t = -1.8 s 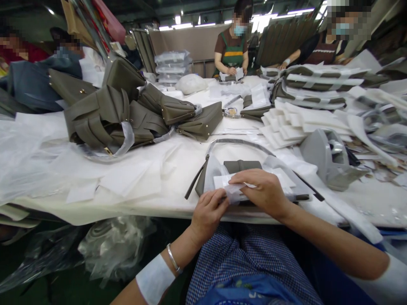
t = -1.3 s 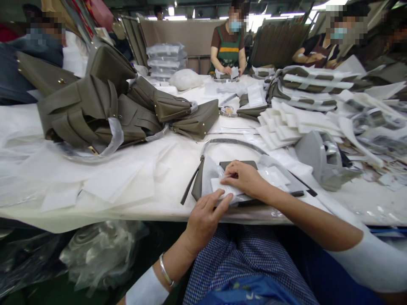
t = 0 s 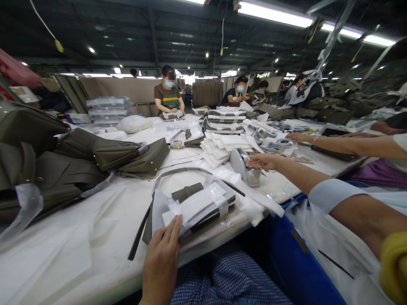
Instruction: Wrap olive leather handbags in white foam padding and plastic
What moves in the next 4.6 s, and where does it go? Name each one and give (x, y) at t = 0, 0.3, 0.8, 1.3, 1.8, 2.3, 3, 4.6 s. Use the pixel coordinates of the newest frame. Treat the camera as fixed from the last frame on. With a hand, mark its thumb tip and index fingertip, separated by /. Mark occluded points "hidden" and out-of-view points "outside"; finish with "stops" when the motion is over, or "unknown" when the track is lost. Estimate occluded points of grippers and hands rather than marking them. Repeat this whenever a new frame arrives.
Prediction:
piece of clear tape: hidden (257, 160) (261, 185) (256, 186) (177, 215) (176, 215) (175, 214) (172, 214)
left hand: (175, 237)/(182, 215) (176, 237)/(182, 215) (175, 237)/(182, 214) (174, 237)/(180, 219) (177, 237)/(179, 219) (176, 237)/(179, 221) (177, 239)/(181, 222) (175, 241)/(183, 224)
right hand: (248, 156)/(247, 160) (261, 156)/(258, 160) (260, 183)/(261, 183) (258, 188)/(254, 188) (181, 214)/(184, 213) (179, 210)/(177, 211) (172, 208)/(170, 202) (162, 201)/(172, 201)

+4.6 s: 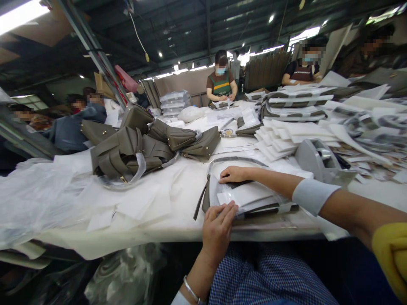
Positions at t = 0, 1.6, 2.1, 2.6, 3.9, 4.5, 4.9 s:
olive handbag with white foam wrapping: (245, 195) hidden hidden (278, 179) (291, 197) (283, 186) (273, 186)
coiled strap in plastic wrap: hidden hidden (372, 122) (366, 126) (255, 139) (247, 134) (242, 137)
small tan paper strip: hidden hidden hidden hidden hidden (355, 172) (359, 180)
right hand: (218, 182)/(225, 184) (335, 149)/(324, 140) (364, 141)/(370, 143) (379, 136)/(375, 127) (284, 173)/(271, 159) (362, 176)/(357, 178) (377, 185)/(378, 189)

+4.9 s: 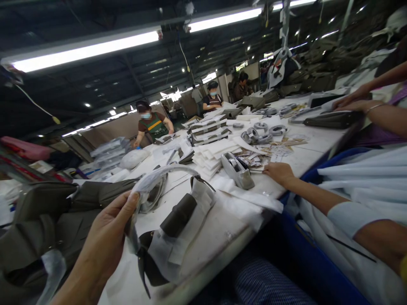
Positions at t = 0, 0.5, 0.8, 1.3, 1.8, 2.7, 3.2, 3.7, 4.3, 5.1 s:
olive handbag with white foam wrapping: (179, 229) (176, 233) (173, 237) (167, 241) (162, 259) (158, 265) (154, 269) (165, 259) stops
coiled strap in plastic wrap: (150, 191) (148, 193) (147, 194) (141, 198) (155, 196) (153, 194) (154, 195) (163, 188) (163, 189) (162, 192)
small tan paper strip: (257, 171) (259, 174) (258, 172) (258, 167) (165, 205) (141, 211) (137, 219) (150, 205) (147, 205) (147, 207)
left hand: (141, 194)/(142, 187) (140, 195)/(143, 191) (139, 196)/(144, 192) (134, 199)/(142, 194) (137, 205)/(151, 200) (139, 207)/(148, 195) (135, 209)/(140, 194) (146, 207)/(147, 198) (141, 214)/(147, 199) (145, 218)/(147, 201)

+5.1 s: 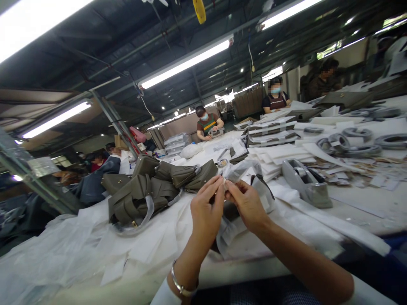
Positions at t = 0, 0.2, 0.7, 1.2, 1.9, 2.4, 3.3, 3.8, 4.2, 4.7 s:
olive handbag with white foam wrapping: (237, 220) (233, 220) (237, 212) (235, 212) (235, 212) (231, 220) (233, 220) (234, 220) (234, 218) (235, 216)
coiled strap in plastic wrap: (231, 176) (229, 175) (228, 174) (225, 172) (225, 174) (223, 178) (224, 179) (225, 180) (226, 178) (230, 180)
small tan paper strip: (225, 182) (222, 182) (221, 184) (221, 182) (221, 182) (226, 186) (230, 192) (230, 190) (229, 187) (232, 188)
piece of clear tape: hidden hidden hidden hidden (320, 193) (234, 192) (233, 194) (234, 194) hidden hidden
left hand: (223, 189)/(225, 178) (221, 184)/(220, 176) (221, 184)/(214, 177) (221, 184)/(213, 175) (221, 184)/(212, 175) (226, 190)/(221, 183) (228, 194)/(231, 185) (230, 195)/(231, 183) (227, 191)/(226, 180) (230, 191)/(228, 180)
right hand: (226, 181)/(226, 186) (226, 181)/(228, 189) (272, 178)/(268, 176) unknown

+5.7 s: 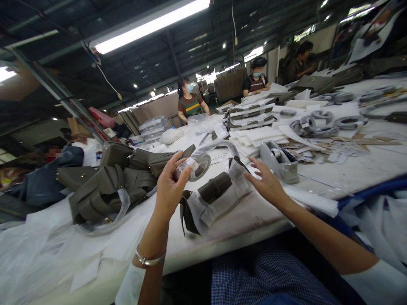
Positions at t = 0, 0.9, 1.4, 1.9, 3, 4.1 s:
olive handbag with white foam wrapping: (215, 197) (210, 200) (212, 201) (213, 201) (213, 207) (213, 207)
brown hang tag with string: hidden hidden (319, 153) (329, 139) (210, 194) (216, 189)
left hand: (190, 168)/(181, 153) (176, 207)/(171, 196) unknown
right hand: (246, 172)/(247, 158) (298, 154)/(294, 153) (316, 158)/(320, 159) (327, 127)/(325, 130) (206, 166)/(203, 162) (215, 181)/(215, 185)

